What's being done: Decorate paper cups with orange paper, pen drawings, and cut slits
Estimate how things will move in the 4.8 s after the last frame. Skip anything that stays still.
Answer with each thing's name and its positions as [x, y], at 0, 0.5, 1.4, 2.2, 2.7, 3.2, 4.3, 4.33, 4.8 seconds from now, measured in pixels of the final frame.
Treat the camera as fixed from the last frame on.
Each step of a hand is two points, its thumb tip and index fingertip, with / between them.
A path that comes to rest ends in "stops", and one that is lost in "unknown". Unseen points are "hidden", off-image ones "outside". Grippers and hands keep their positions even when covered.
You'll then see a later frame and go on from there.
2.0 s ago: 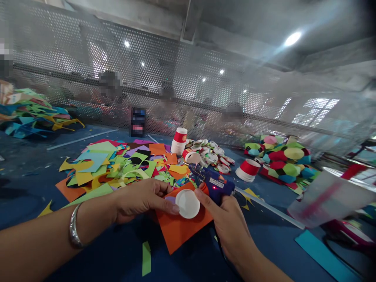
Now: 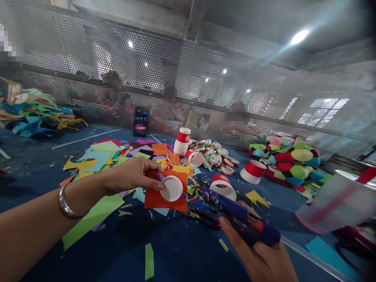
orange paper with white cup base: [169, 190] [171, 197] [170, 199] [169, 195] [170, 196] [173, 198] [176, 203] [176, 203] [172, 169]
blue hot glue gun: [242, 218] [232, 221] [230, 224] [230, 225] [232, 224] [232, 225] [229, 229] [230, 229] [248, 221]
left hand: [166, 189]/[170, 183] [168, 195]/[169, 191] [167, 198]/[170, 191] [166, 194]/[172, 186] [167, 194]/[171, 188] [169, 198]/[173, 190] [175, 203]/[174, 198] [175, 202]/[174, 197] [171, 167]/[168, 161]
right hand: [228, 221]/[219, 221] [221, 223]/[215, 228] [224, 224]/[221, 234] [226, 226]/[219, 235] [227, 226]/[222, 236] [225, 228]/[221, 230] [221, 230]/[218, 230] [222, 229]/[219, 231] [247, 227]/[239, 223]

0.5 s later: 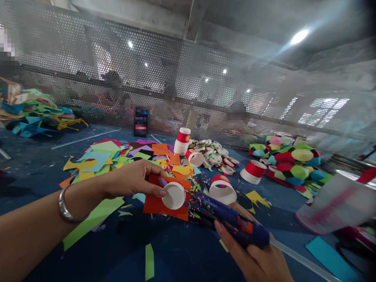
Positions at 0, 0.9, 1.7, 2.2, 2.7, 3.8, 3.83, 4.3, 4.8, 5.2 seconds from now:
orange paper with white cup base: [171, 197] [170, 199] [170, 196] [170, 196] [173, 198] [177, 203] [177, 203] [172, 169] [173, 172] [173, 173]
blue hot glue gun: [232, 221] [230, 224] [231, 225] [232, 225] [232, 225] [229, 229] [231, 229] [249, 221] [233, 205] [231, 188]
red and white cut paper cup: [222, 190] [222, 190] [222, 190] [222, 190] [222, 190] [222, 190] [222, 190] [222, 190] [220, 187] [214, 178]
left hand: [169, 195]/[169, 191] [167, 198]/[170, 191] [167, 194]/[173, 186] [167, 195]/[171, 188] [169, 199]/[173, 190] [175, 203]/[174, 198] [175, 202]/[174, 197] [171, 167]/[168, 162] [172, 171]/[171, 161] [170, 171]/[169, 161]
right hand: [222, 223]/[216, 229] [225, 225]/[221, 234] [227, 227]/[220, 236] [227, 227]/[223, 236] [226, 229]/[221, 231] [221, 230]/[219, 230] [222, 230]/[220, 231] [248, 227]/[239, 224] [244, 207]/[237, 204] [236, 189]/[229, 178]

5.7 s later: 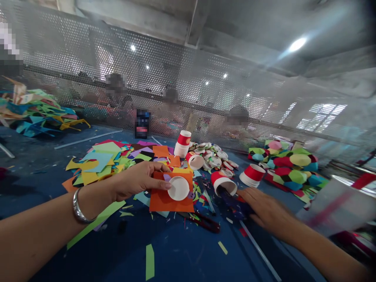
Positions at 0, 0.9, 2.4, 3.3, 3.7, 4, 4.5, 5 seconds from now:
orange paper with white cup base: [176, 190] [179, 197] [174, 175] [179, 183] [183, 190] stops
dark-handled scissors: [203, 222] [203, 222] [201, 217] [202, 185] [200, 186] [200, 187] [200, 184] [200, 183]
left hand: [173, 189]/[174, 176] [179, 193]/[180, 169] [174, 174]/[176, 169] [176, 185]/[180, 179] [181, 195]/[187, 185] stops
right hand: [253, 209]/[237, 194] [190, 188]/[189, 189] [207, 226]/[206, 224] [203, 182]/[205, 189] [202, 185]/[203, 193] [202, 185]/[203, 193] [202, 185]/[206, 196] [202, 184]/[207, 195]

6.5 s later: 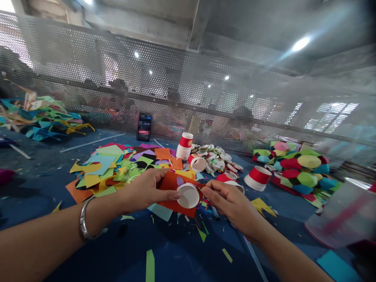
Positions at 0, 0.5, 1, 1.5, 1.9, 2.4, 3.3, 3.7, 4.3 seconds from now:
left hand: [183, 197]/[185, 186] [183, 197]/[184, 189] [184, 199]/[185, 191] [184, 196]/[184, 191] [183, 197]/[183, 192] [183, 190]/[177, 174] [184, 191]/[177, 171] stops

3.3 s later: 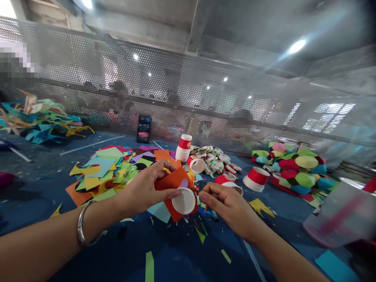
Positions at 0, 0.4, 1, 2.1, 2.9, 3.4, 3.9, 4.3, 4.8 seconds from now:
orange paper with white cup base: [182, 196] [181, 196] [180, 197] [183, 191] [182, 189] [183, 187] [182, 184] [185, 191] [185, 193]
left hand: [182, 193]/[176, 173] [181, 192]/[176, 170] [182, 194]/[178, 171] [181, 193]/[181, 182] [181, 195]/[180, 186] [181, 192]/[174, 185] [179, 188]/[175, 177] [180, 196]/[177, 184] [182, 196]/[180, 176]

